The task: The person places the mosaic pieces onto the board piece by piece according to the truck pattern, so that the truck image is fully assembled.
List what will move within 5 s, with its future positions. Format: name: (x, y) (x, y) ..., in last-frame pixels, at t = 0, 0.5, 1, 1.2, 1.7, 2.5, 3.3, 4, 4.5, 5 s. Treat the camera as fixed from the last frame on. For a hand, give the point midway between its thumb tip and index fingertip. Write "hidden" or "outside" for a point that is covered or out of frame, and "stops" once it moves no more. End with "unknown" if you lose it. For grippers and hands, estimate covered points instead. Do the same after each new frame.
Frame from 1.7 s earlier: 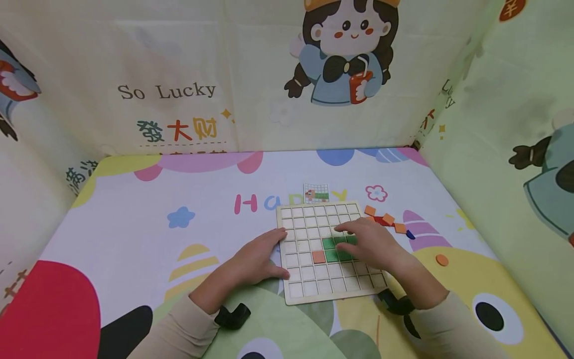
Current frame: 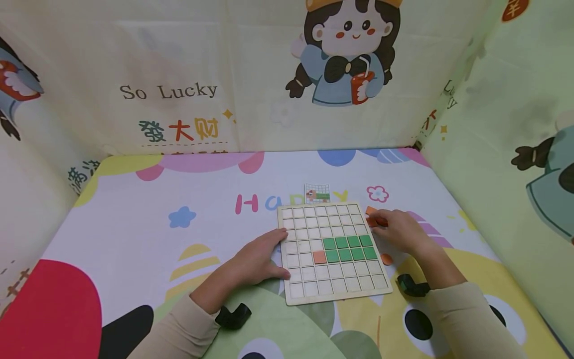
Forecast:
orange square tile: (372, 222) (374, 229) (375, 230) (376, 229) (366, 229) (337, 238) (315, 248) (306, 256) stops
right hand: (372, 226) (375, 231) (375, 232) (376, 232) (366, 232) (336, 244) (311, 255) (303, 263) stops

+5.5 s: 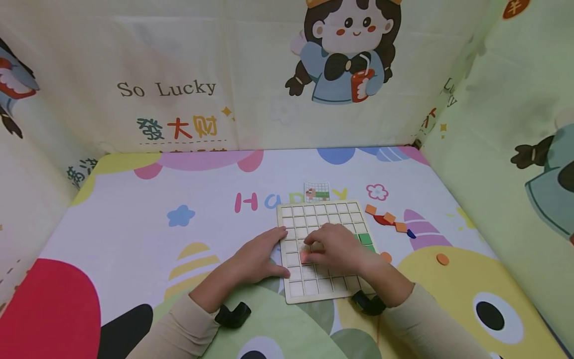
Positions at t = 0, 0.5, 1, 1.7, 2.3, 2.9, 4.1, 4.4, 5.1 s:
orange square tile: (370, 209) (370, 210) (371, 210) (371, 213) (370, 214) (358, 218) (316, 241) (305, 247) (293, 258)
right hand: (305, 255) (349, 220) (369, 213) (371, 216) (371, 215) (359, 218) (315, 244) (302, 251) (290, 262)

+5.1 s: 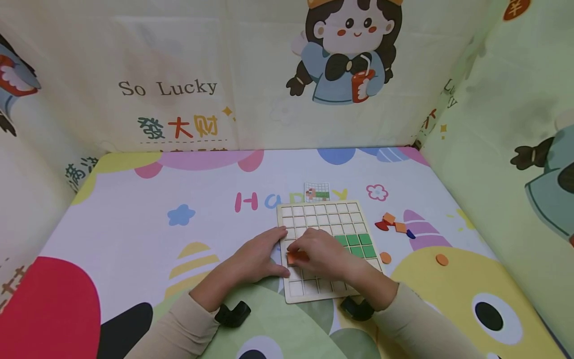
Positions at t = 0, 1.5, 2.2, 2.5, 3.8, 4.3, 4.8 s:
right hand: (290, 261) (292, 254) (348, 225) (369, 223) (382, 226) (375, 227) (373, 225)

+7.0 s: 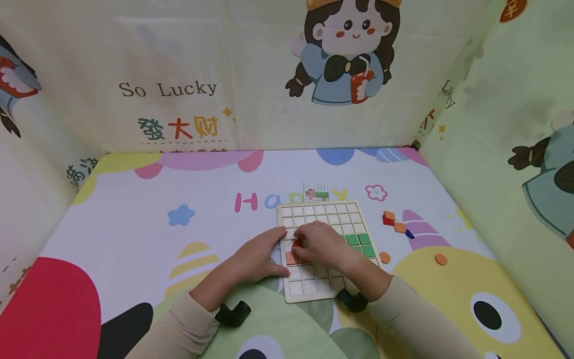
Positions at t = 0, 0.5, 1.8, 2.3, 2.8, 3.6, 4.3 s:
right hand: (293, 246) (295, 245) (291, 245) (290, 246) (294, 243) (351, 222) (385, 223)

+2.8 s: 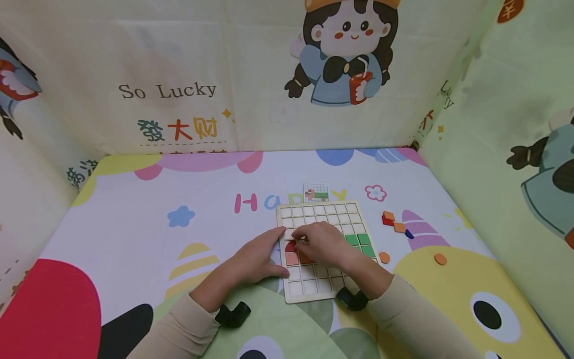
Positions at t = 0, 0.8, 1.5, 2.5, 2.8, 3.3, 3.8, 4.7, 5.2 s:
red quarter-circle tile: (387, 221) (387, 221) (387, 221) (382, 218) (381, 220) (378, 222) (378, 222) (351, 222) (327, 224)
right hand: (294, 243) (351, 222) (385, 223) (383, 220) (383, 220) (381, 221) (383, 222) (355, 221) (331, 224)

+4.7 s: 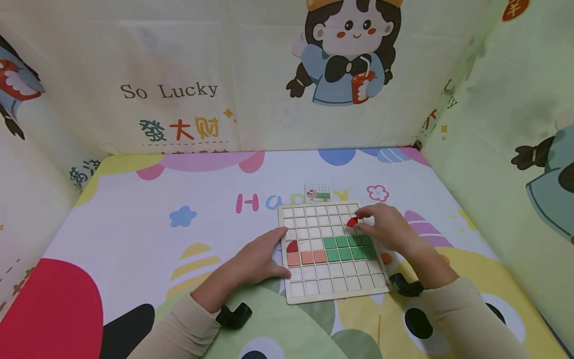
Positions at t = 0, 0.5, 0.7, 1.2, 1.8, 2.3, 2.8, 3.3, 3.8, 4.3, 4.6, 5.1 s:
red quarter-circle tile: (352, 222) (329, 225) (321, 227) (306, 233) stops
right hand: (357, 222) (333, 225) (323, 228) (307, 234) (303, 236) (304, 238) (303, 237) (305, 236) (326, 225) (367, 215) (383, 214) (395, 217)

